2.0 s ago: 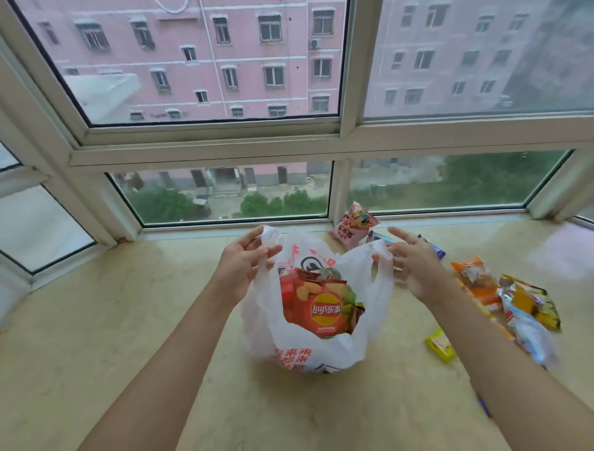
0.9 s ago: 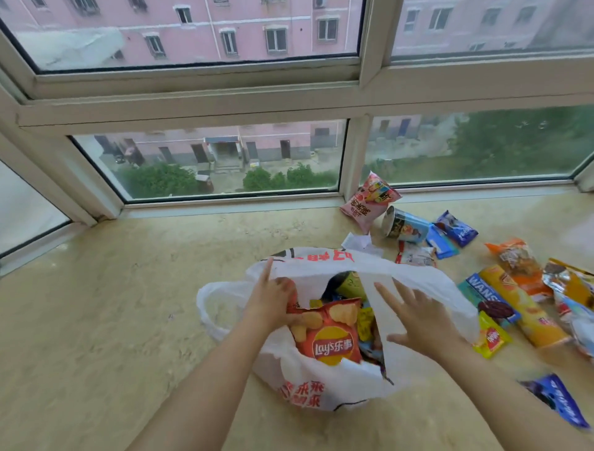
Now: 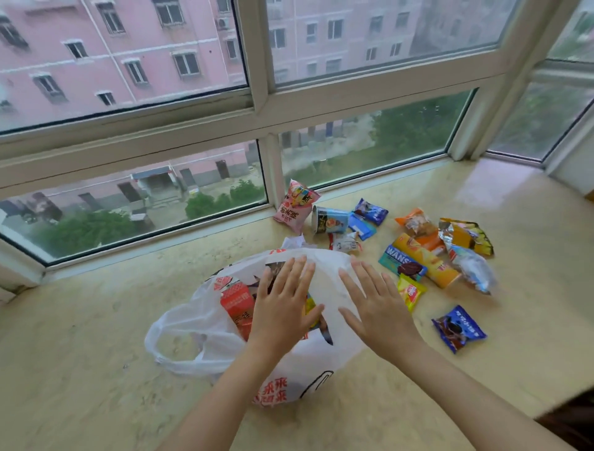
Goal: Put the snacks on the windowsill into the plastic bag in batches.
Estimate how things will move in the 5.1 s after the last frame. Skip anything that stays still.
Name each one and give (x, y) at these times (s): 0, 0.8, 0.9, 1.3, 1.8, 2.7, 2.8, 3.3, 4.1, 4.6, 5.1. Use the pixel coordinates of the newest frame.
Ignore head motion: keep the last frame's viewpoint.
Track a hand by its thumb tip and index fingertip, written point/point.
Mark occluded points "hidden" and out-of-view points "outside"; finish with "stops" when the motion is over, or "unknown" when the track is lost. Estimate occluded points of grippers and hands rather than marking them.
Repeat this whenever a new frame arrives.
small yellow wafer packet: (409, 291) (409, 291) (409, 291) (404, 294) (400, 304) (402, 308) (405, 304) (308, 297) (271, 300) (263, 302) (263, 302)
dark blue cookie packet: (459, 328) (459, 328) (459, 328) (451, 321) (438, 317) (431, 313) (432, 305) (381, 272) (296, 287) (308, 284) (308, 284)
left hand: (321, 303)/(308, 265) (425, 334)/(419, 302) (426, 333)/(423, 305) (418, 320)/(411, 310) (410, 316)/(395, 288) (413, 339)/(406, 308) (415, 335)/(407, 304) (323, 319)/(310, 290) (281, 306)/(267, 284) (400, 297)/(396, 289) (412, 275)/(391, 264)
right hand: (343, 307)/(346, 272) (453, 336)/(451, 326) (453, 341)/(453, 333) (431, 339)/(435, 324) (418, 326)/(444, 306) (420, 328)/(429, 306) (421, 323)/(433, 299) (371, 296)/(380, 264) (292, 314)/(293, 286) (401, 309)/(404, 284) (436, 281)/(438, 252)

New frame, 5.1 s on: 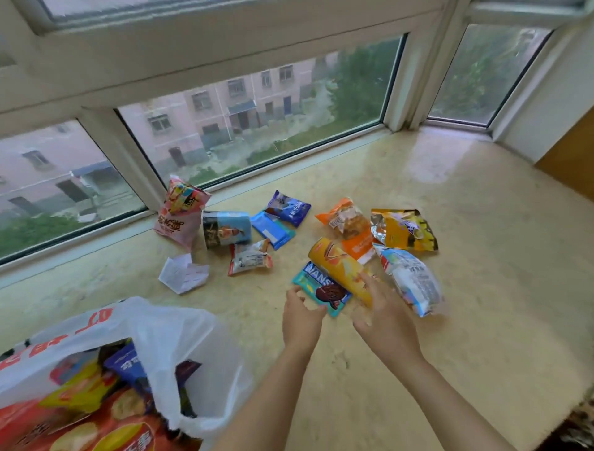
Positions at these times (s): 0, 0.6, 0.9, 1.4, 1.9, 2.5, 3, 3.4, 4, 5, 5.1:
white plastic shopping bag: (125, 381) (125, 381) (125, 381) (125, 381) (125, 381) (125, 381) (125, 381) (125, 381) (163, 373) (150, 344) (150, 344)
teal WANS packet: (321, 287) (322, 282) (304, 289) (271, 339) outside (56, 440) (64, 395) (93, 360) stops
yellow chip can: (342, 270) (346, 277) (335, 282) (315, 312) (153, 439) outside (121, 400) (146, 384) (162, 323) (142, 354) (142, 354)
left hand: (327, 305)/(302, 287) (325, 281)/(315, 277) (305, 293)/(293, 282) (266, 347)/(254, 320) outside outside/(16, 432) (36, 429)/(37, 404) outside/(71, 420) (128, 380)/(133, 355) (217, 419)/(212, 367) (254, 417)/(247, 363)
right hand: (355, 316)/(358, 272) (344, 292)/(352, 254) (333, 296)/(338, 268) (298, 345)/(317, 288) outside/(113, 445) outside (35, 440)/(101, 368) outside/(122, 388) outside/(162, 424) outside/(250, 405) (279, 443)/(284, 395)

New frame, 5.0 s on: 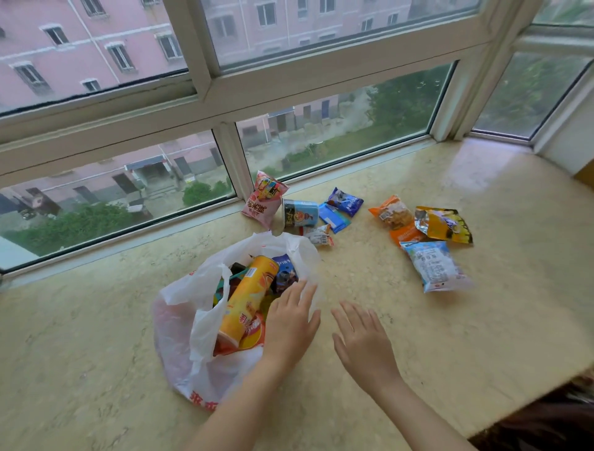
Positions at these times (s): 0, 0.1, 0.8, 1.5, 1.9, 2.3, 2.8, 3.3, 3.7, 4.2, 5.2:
white plastic shopping bag: (232, 316) (232, 316) (232, 316) (232, 316) (232, 316) (232, 316) (232, 316) (232, 316) (232, 316) (232, 316) (263, 325)
light blue and white snack bag: (435, 266) (435, 266) (435, 266) (416, 262) (399, 256) (388, 255) (373, 254) (354, 270) (292, 303) (254, 292) (285, 283)
yellow foil snack pouch: (444, 224) (444, 224) (444, 224) (444, 224) (444, 224) (439, 224) (439, 225) (431, 230) (379, 251) (289, 276) (212, 304)
left hand: (320, 316)/(315, 289) (340, 320)/(335, 290) (421, 281)/(404, 257) (422, 261)/(403, 247) (401, 255)/(389, 237) (389, 249)/(377, 234) (378, 250)/(363, 233) (355, 272)/(334, 247) (280, 316)/(261, 286) (231, 300)/(205, 282) (135, 332)/(135, 274)
right hand: (338, 337)/(335, 316) (357, 334)/(356, 314) (449, 293)/(455, 283) (424, 274)/(438, 253) (450, 243)/(445, 247) (441, 227)/(439, 232) (441, 234)/(452, 227) (437, 245)/(447, 232) (393, 268)/(405, 247) (307, 285)/(312, 262) (235, 301)/(234, 279)

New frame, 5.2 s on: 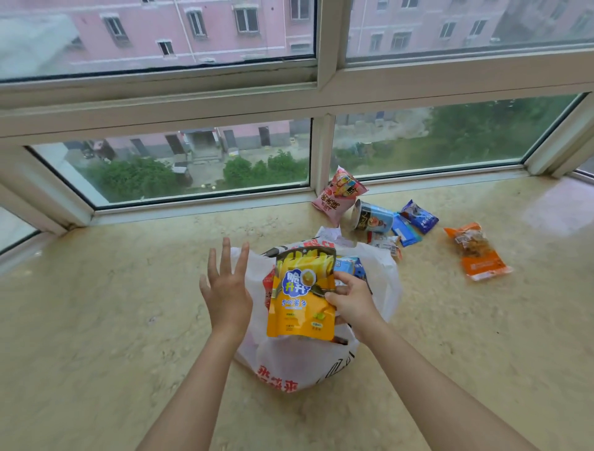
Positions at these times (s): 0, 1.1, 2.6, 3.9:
white plastic shopping bag: (311, 316) (319, 308) (298, 290) (298, 290)
yellow foil snack pouch: (303, 291) (279, 317) hidden hidden
left hand: (231, 298)/(242, 245) (247, 260)/(239, 239) (444, 266)/(438, 243) (413, 224)/(396, 215)
right hand: (327, 295)/(328, 273) (282, 311)/(290, 279) (461, 292)/(474, 275) (415, 226)/(422, 212)

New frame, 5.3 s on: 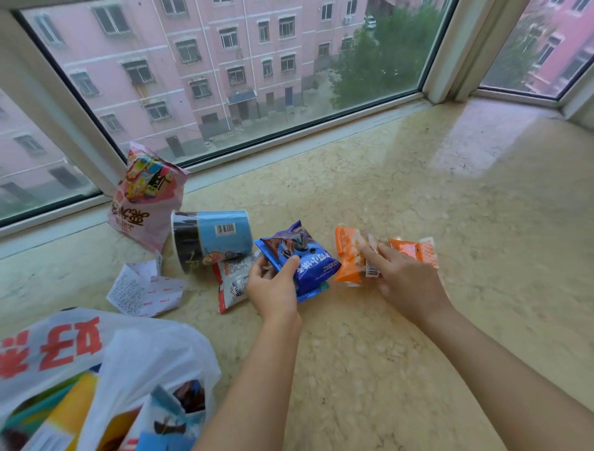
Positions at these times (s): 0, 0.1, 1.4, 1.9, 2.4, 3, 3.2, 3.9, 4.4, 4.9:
white plastic shopping bag: (107, 386) (107, 386) (107, 386) (107, 386) (159, 430) (173, 406) stops
orange snack packet: (382, 258) (385, 261) outside outside outside outside stops
dark blue cookie packet: (302, 258) (302, 259) outside outside stops
blue and black snack cup: (212, 238) (212, 238) (212, 238) (212, 238) (212, 238) (212, 238) (212, 238) (224, 233) (211, 237) (180, 221)
small white and red snack packet: (234, 282) (234, 282) (234, 282) (234, 282) (234, 282) (234, 282) (234, 282) (238, 281) (228, 288) (255, 280)

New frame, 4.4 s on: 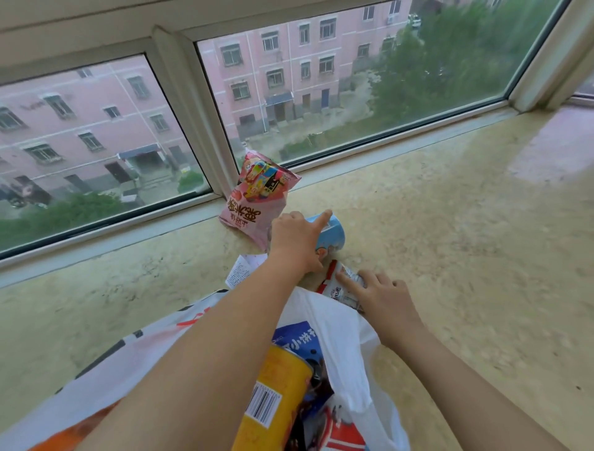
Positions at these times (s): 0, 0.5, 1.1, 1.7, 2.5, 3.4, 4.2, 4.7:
blue and black snack cup: (317, 236) (317, 222) outside outside outside stops
small white and red snack packet: (341, 285) (382, 278) (281, 428) (191, 417) hidden hidden hidden hidden
pink snack bag: (259, 196) (259, 196) (259, 196) (259, 196) (259, 196) (275, 196) (246, 281) (205, 403)
left hand: (323, 257)/(329, 205) (328, 252)/(324, 182) outside/(67, 417) outside (291, 247)/(262, 188) (281, 229)/(252, 178) unknown
right hand: (349, 301)/(340, 267) (402, 314)/(392, 275) outside/(277, 422) outside/(176, 404) (338, 305)/(334, 268) (292, 288)/(296, 260) unknown

